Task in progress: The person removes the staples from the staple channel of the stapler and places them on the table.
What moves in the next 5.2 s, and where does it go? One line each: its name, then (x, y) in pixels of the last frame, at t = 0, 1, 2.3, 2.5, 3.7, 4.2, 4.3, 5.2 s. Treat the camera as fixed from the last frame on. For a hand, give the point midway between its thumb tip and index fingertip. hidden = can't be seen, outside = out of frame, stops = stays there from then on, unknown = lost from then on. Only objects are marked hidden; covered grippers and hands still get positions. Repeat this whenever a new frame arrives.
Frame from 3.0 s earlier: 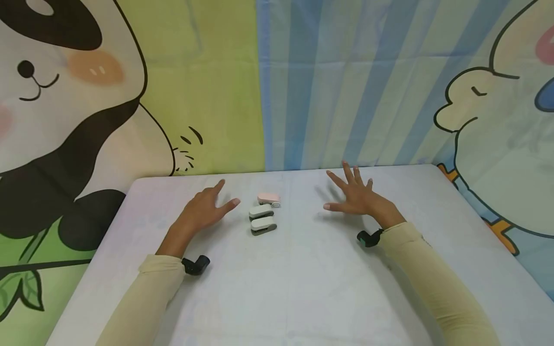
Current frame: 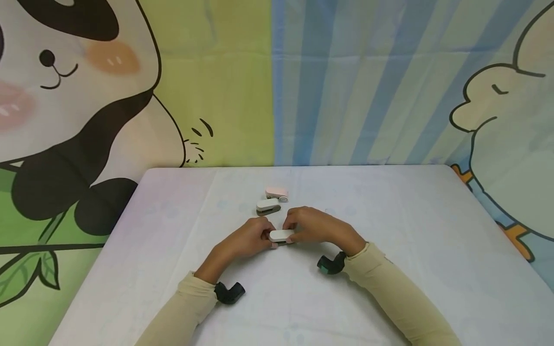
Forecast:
right hand: (283, 239) (280, 243) (301, 236) (295, 234) (281, 244) (281, 241) (281, 240) (284, 224)

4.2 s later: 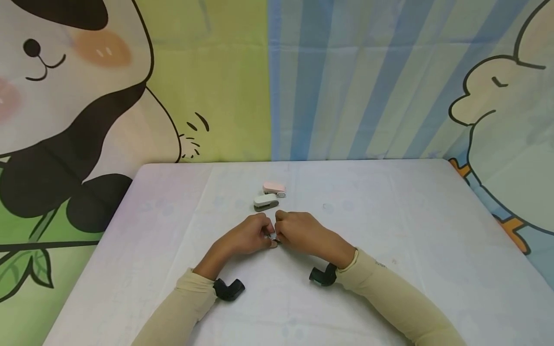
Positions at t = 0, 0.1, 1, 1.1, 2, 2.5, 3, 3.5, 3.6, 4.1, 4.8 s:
white and olive mini stapler: (275, 239) (276, 239) (285, 236) (288, 234) (280, 237) (277, 241) (273, 246) (275, 244) (275, 243) (268, 242) (308, 216)
small strip of staples: hidden hidden (280, 217) (284, 211) (308, 189) (307, 183) stops
left hand: (271, 242) (271, 242) (271, 242) (272, 242) (271, 242) (271, 243) (271, 243) (271, 244) (272, 243) (273, 245) (314, 222)
right hand: (279, 237) (279, 236) (282, 221) (286, 215) (309, 188) (308, 183) (312, 187) (298, 205) (296, 212) (299, 227) (339, 204)

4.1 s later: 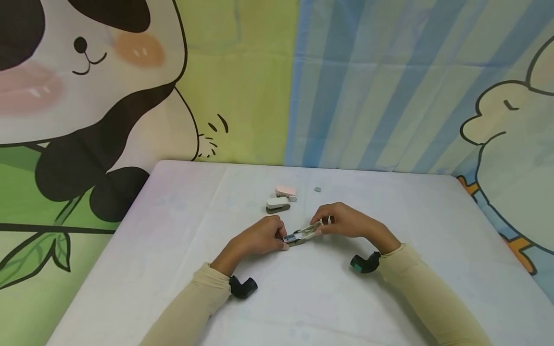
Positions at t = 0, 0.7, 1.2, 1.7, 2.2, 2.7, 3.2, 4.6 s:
white and olive mini stapler: (300, 235) (336, 214) (354, 199) (359, 194) stops
left hand: (284, 246) (325, 226) (341, 207) (345, 204) (345, 203) (338, 197) (320, 200) (278, 223)
right hand: (312, 230) (350, 211) (368, 196) (372, 190) (369, 189) (353, 177) (321, 184) (281, 221)

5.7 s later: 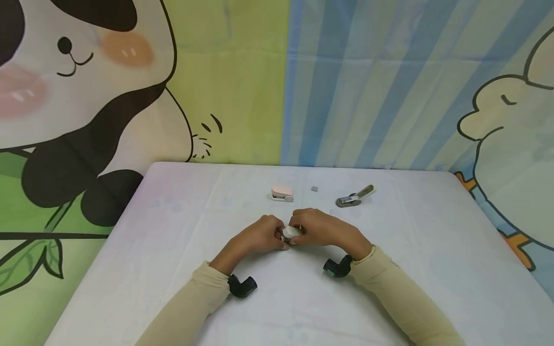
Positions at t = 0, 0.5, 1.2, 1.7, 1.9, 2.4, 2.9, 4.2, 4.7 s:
small strip of staples: hidden hidden hidden hidden hidden hidden (283, 237) (315, 195) (316, 195)
right hand: (290, 241) (306, 237) (286, 240) (285, 241) (285, 241) (284, 240) (287, 235) (314, 195) (317, 197)

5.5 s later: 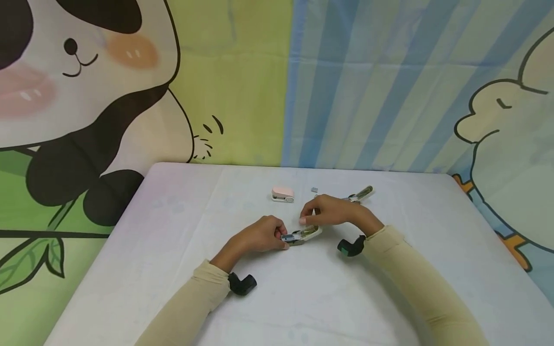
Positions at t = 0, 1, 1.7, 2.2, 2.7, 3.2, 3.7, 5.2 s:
white and olive mini stapler: (299, 236) (301, 236) (333, 228) (352, 220) (357, 219) stops
left hand: (284, 244) (286, 245) (320, 239) (338, 228) (343, 227) (341, 228) (347, 222) (275, 203)
right hand: (299, 222) (310, 233) (344, 227) (361, 217) (368, 217) (367, 208) (352, 196) (278, 198)

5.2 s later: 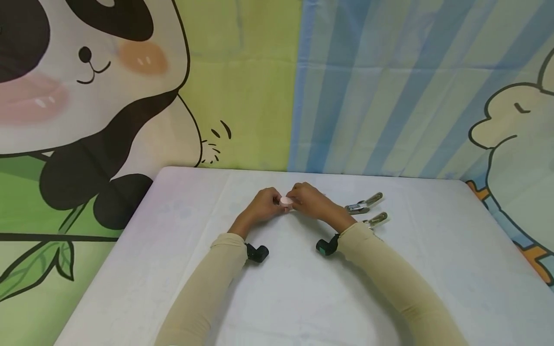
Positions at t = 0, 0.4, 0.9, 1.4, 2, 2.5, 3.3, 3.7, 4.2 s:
pink mini stapler: (287, 203) (288, 211) (295, 232) (299, 238) (300, 243) stops
left hand: (282, 208) (283, 217) (290, 240) (293, 247) (294, 251) stops
right hand: (286, 203) (288, 214) (294, 233) (298, 240) (299, 248) stops

